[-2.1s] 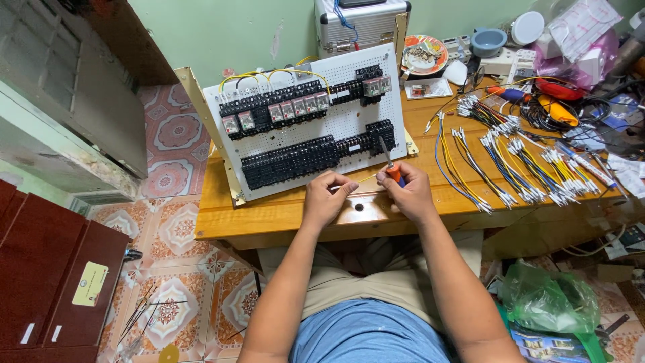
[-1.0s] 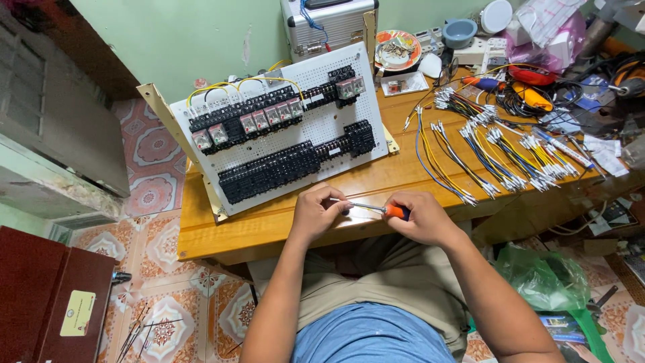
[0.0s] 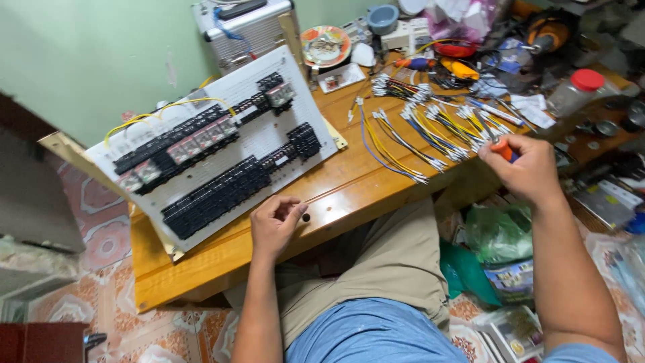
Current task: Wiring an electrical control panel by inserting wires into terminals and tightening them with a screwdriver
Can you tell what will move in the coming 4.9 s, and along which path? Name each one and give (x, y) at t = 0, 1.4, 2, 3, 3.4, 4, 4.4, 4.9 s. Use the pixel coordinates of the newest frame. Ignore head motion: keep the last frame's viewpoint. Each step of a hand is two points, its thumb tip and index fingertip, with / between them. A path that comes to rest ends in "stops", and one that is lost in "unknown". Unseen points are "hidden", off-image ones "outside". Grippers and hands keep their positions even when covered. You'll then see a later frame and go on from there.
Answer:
orange and blue screwdriver: (498, 145) (459, 77) (432, 74) (481, 75) (530, 112) (529, 121) stops
short yellow wire: (474, 138) (437, 86) (407, 83) hidden hidden hidden hidden hidden
right hand: (483, 151)/(494, 158) (450, 89)/(459, 93) (425, 87)/(431, 80) (466, 89)/(471, 91) (509, 121)/(523, 125) (507, 130)/(522, 135) (507, 131)/(520, 134) (508, 127)/(516, 133)

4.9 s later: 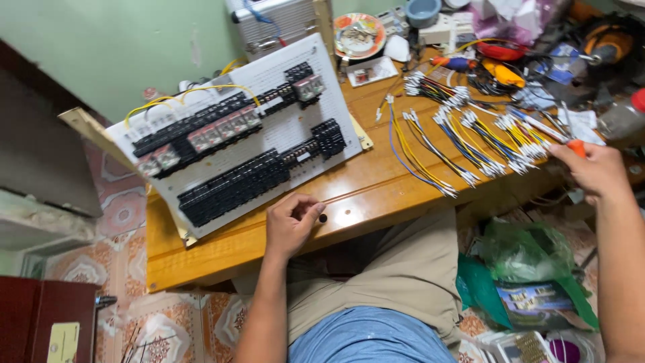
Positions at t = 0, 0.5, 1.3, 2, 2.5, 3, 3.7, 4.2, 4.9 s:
orange and blue screwdriver: (574, 145) (561, 130) (208, 127) (176, 132) hidden hidden hidden hidden hidden
long yellow wire: (217, 87) (217, 87) (217, 87) (215, 75) (213, 67) (212, 65) (200, 58) (198, 60) (194, 64)
left hand: (322, 206)/(319, 206) (300, 209)/(296, 206) (130, 98)/(132, 97) (185, 101)/(174, 100) (179, 98)/(171, 99) (169, 110)/(169, 100) (167, 87)/(153, 87) stops
right hand: (550, 145)/(558, 152) (538, 140)/(546, 132) (224, 126)/(231, 115) (189, 132)/(183, 132) (159, 150)/(160, 154) (149, 149)/(139, 148) (168, 140)/(137, 127) (171, 139)/(138, 120) (154, 132)/(135, 111)

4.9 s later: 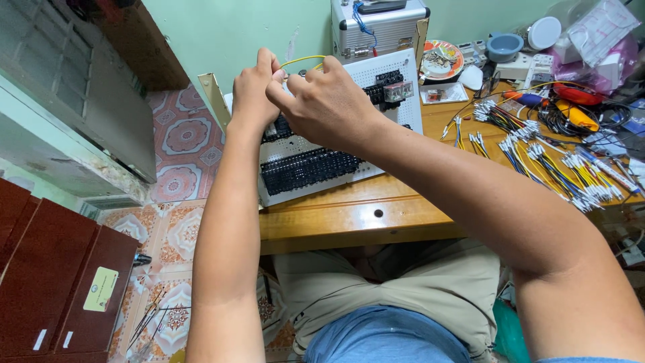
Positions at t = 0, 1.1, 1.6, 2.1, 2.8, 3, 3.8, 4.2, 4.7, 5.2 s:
orange and blue screwdriver: hidden (362, 66) (438, 148) (409, 173) (398, 177) (402, 178) (433, 171) (437, 170) (440, 171) (443, 174)
long yellow wire: (306, 57) (312, 52) (380, 88) (383, 167) (393, 168) (397, 167) (401, 181) (402, 186) (403, 186) (407, 171)
left hand: (280, 74)/(273, 73) (281, 72)/(274, 72) (339, 114)/(333, 117) (383, 196)/(375, 196) (374, 189)/(367, 191) (377, 192)/(372, 189) (380, 203)/(378, 202) (382, 207)/(379, 204) (382, 206)/(379, 204) (383, 201)/(379, 201)
right hand: (287, 101)/(280, 79) (387, 64)/(381, 61) (416, 161)/(410, 150) (386, 184)/(387, 183) (371, 185)/(374, 179) (375, 182)/(379, 179) (408, 164)/(404, 166) (410, 167)/(409, 164) (410, 165)/(413, 162) (415, 166)/(417, 164)

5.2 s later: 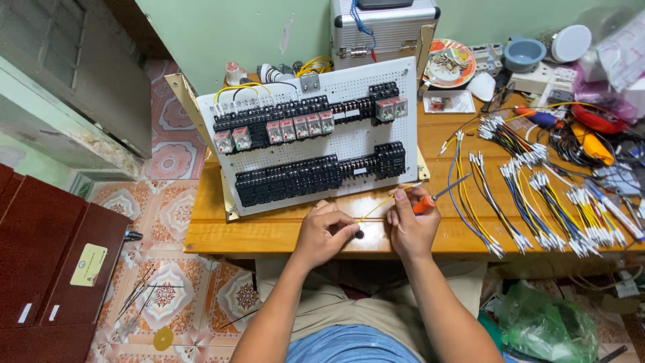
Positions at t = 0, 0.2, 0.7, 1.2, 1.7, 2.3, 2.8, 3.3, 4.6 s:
orange and blue screwdriver: (427, 203) (429, 201) (430, 203) (425, 202) (431, 202) (430, 201) (430, 201) (432, 202) (435, 226)
long yellow wire: (383, 204) (379, 206) (371, 206) (374, 198) (374, 196) (372, 193) (370, 192) (373, 194) (355, 212)
left hand: (358, 227)/(354, 226) (355, 215)/(355, 211) (352, 210)/(350, 208) (351, 219)/(343, 218) (348, 213)/(343, 213) (344, 209)/(340, 210) (338, 207)/(336, 210) (341, 213)/(339, 216) (322, 207)/(314, 209)
right hand: (399, 189)/(402, 187) (401, 191)/(407, 189) (401, 190)/(406, 189) (393, 190)/(399, 191) (400, 189)/(405, 185) (398, 187)/(403, 185) (398, 188)/(405, 184) (402, 188)/(409, 187) (395, 233)/(399, 225)

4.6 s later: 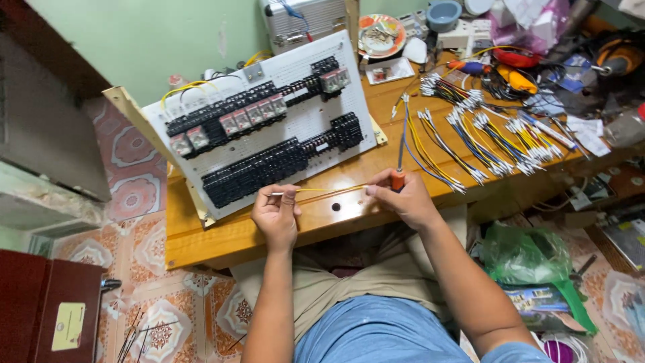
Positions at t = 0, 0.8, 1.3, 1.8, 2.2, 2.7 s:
orange and blue screwdriver: (398, 175) (521, 172) (551, 173) (527, 172) stops
long yellow wire: (328, 191) (444, 147) (423, 152) stops
left hand: (292, 186)/(285, 191) (303, 193)/(302, 195) stops
right hand: (365, 192)/(367, 184) (484, 172)/(488, 170) (523, 166)/(529, 167) (507, 164)/(520, 174) stops

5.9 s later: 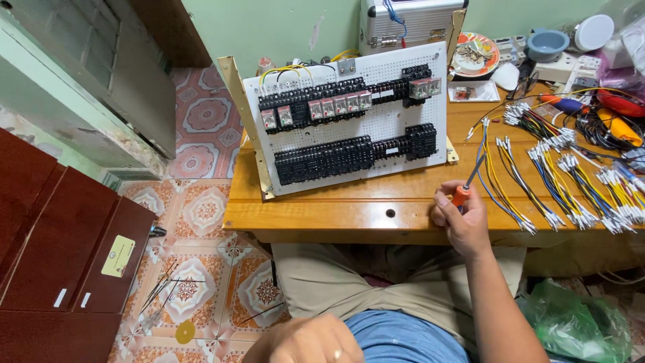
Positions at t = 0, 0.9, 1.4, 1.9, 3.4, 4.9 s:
orange and blue screwdriver: (463, 192) (355, 90) (344, 87) hidden hidden hidden
black wire: (319, 66) hidden hidden hidden (293, 36) (281, 29)
left hand: outside/(286, 358) (331, 69)/(331, 64) (328, 67)/(326, 66) (307, 72)/(318, 66) (279, 59)/(273, 63) (274, 55)/(267, 59)
right hand: (440, 197)/(445, 190) (364, 93)/(365, 89) (358, 93)/(345, 84) (343, 81)/(320, 70) (337, 94)/(328, 77) (338, 89)/(342, 87)

